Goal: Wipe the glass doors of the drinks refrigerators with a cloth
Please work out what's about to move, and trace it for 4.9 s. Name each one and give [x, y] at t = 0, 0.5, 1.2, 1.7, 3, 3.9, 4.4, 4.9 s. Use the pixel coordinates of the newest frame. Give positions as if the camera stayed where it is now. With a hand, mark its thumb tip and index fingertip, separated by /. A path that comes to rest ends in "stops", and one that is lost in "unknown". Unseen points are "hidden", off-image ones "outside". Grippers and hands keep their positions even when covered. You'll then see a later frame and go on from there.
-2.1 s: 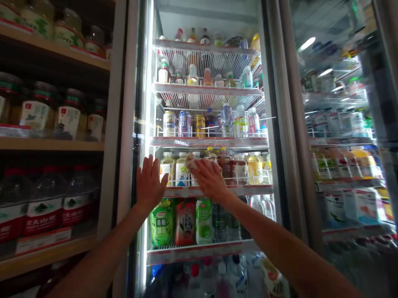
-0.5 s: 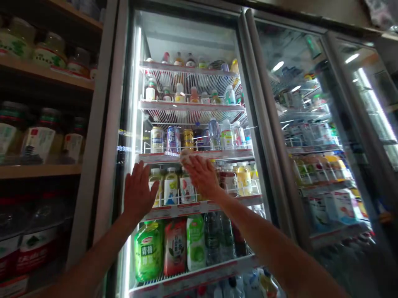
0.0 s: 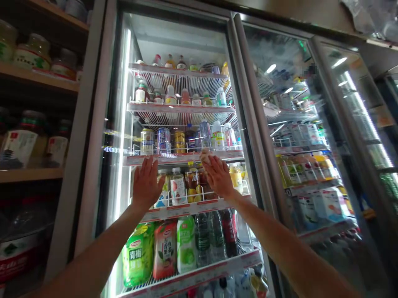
small crumpled pale cloth: [205, 158] [191, 155] [172, 171] [163, 171] [183, 186] [233, 189] [246, 193] [207, 174]
left hand: [164, 175]/[158, 160] [159, 177]/[152, 162] [165, 181]/[165, 165] [164, 172]/[164, 160] [182, 188]/[184, 174] [235, 190]/[241, 179] [249, 200]/[256, 191] [215, 190]/[220, 177]
right hand: [215, 169]/[211, 158] [196, 166]/[192, 155] [177, 187]/[171, 176] [213, 192]/[211, 180] [225, 196]/[223, 181] [261, 197]/[259, 182] [275, 200]/[272, 185] [252, 206]/[248, 191]

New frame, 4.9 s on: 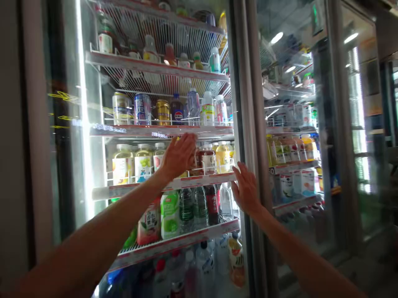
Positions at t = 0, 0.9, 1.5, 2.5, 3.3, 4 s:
small crumpled pale cloth: [190, 149] [95, 176] [137, 226] [174, 176] [224, 175] [240, 176]
left hand: [198, 166]/[204, 152] [108, 185]/[103, 166] [129, 231]/[139, 214] [180, 191]/[184, 174] [225, 190]/[233, 178] [154, 222]/[145, 205]
right hand: [233, 182]/[232, 167] [193, 191]/[189, 174] [187, 207]/[181, 190] [216, 205]/[213, 189] [249, 206]/[246, 190] [226, 189]/[230, 176]

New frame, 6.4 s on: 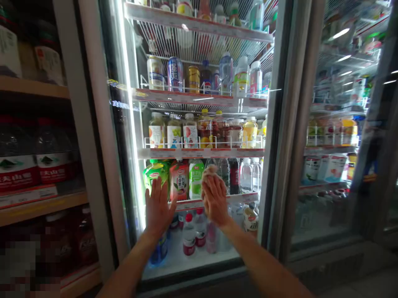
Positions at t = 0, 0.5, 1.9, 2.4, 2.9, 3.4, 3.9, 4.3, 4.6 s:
small crumpled pale cloth: [210, 174] [218, 175] [262, 143] [270, 132] [240, 124] [209, 125] [235, 115] [205, 107] [158, 125]
left hand: [173, 197]/[164, 181] [180, 196]/[173, 180] [183, 173]/[173, 156] [186, 165]/[175, 147] [187, 159]/[178, 140] [180, 150]/[170, 131] [163, 149]/[149, 131] [149, 153]/[135, 134] [128, 159]/[110, 139]
right hand: [215, 191]/[211, 178] [224, 191]/[220, 178] [242, 159]/[247, 144] [250, 145]/[257, 130] [237, 143]/[238, 127] [218, 141]/[213, 128] [215, 134]/[215, 118] [193, 132]/[189, 115] [157, 149]/[147, 136]

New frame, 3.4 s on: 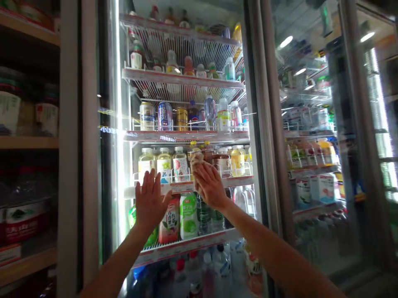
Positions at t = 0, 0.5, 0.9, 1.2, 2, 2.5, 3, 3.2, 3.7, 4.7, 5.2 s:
small crumpled pale cloth: [197, 161] [219, 152] [192, 147] [147, 166] [239, 162] [226, 174] [236, 160] [234, 167] [219, 166] [138, 196] [156, 198]
left hand: [169, 190]/[159, 171] [151, 190]/[138, 172] [136, 196]/[123, 178] [113, 206]/[97, 186] [164, 195]/[155, 176] [180, 194]/[175, 177] [183, 193]/[177, 175] [185, 193]/[180, 175] [173, 206]/[168, 188] [110, 244]/[100, 223] [113, 250]/[102, 229]
right hand: [206, 176]/[201, 164] [203, 170]/[202, 156] [182, 170]/[177, 155] [145, 191]/[135, 178] [227, 185]/[225, 172] [228, 186]/[223, 174] [229, 181]/[228, 167] [224, 187]/[221, 174] [209, 193]/[207, 179] [145, 216]/[129, 207] [158, 230]/[147, 220]

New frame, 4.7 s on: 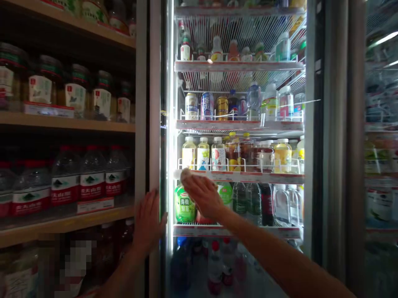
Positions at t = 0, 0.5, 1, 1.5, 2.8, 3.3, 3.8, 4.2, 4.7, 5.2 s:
small crumpled pale cloth: [187, 176] [200, 180] [244, 167] [245, 191] [297, 170] [308, 152] [257, 151] [255, 145] [271, 138] [285, 129]
left hand: [165, 210]/[159, 193] [168, 216]/[161, 197] [203, 210]/[198, 192] [224, 207]/[221, 189] [233, 198]/[234, 181] [230, 174]/[224, 156] [229, 175]/[225, 157] [227, 170]/[223, 153] [220, 166]/[216, 148] [207, 164]/[200, 147]
right hand: [192, 194]/[181, 184] [202, 208]/[193, 198] [240, 200]/[235, 187] [250, 211]/[243, 200] [280, 191]/[280, 177] [288, 170]/[291, 155] [265, 167]/[262, 153] [264, 160]/[261, 146] [263, 156]/[262, 141] [261, 145]/[263, 130]

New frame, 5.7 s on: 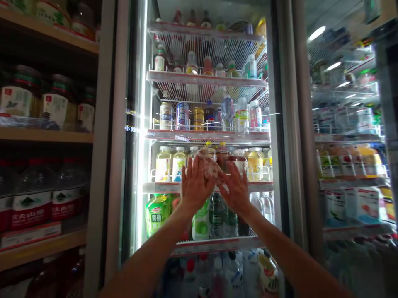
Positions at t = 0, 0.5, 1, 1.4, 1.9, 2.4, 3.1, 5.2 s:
small crumpled pale cloth: [206, 164] [150, 143] [147, 143] [146, 147] [192, 169] [198, 172] [159, 156] [167, 181]
left hand: [212, 175]/[204, 158] [163, 149]/[158, 135] [164, 156]/[158, 140] [165, 162]/[159, 148] [181, 179]/[183, 164] [191, 181]/[192, 166] [171, 171]/[165, 156] [167, 200]/[168, 184]
right hand: [218, 184]/[217, 169] [240, 180]/[240, 167] [242, 184]/[242, 170] [237, 187]/[238, 172] [238, 187]/[239, 172] [237, 186]/[237, 170] [237, 185]/[237, 170] [230, 188]/[238, 173]

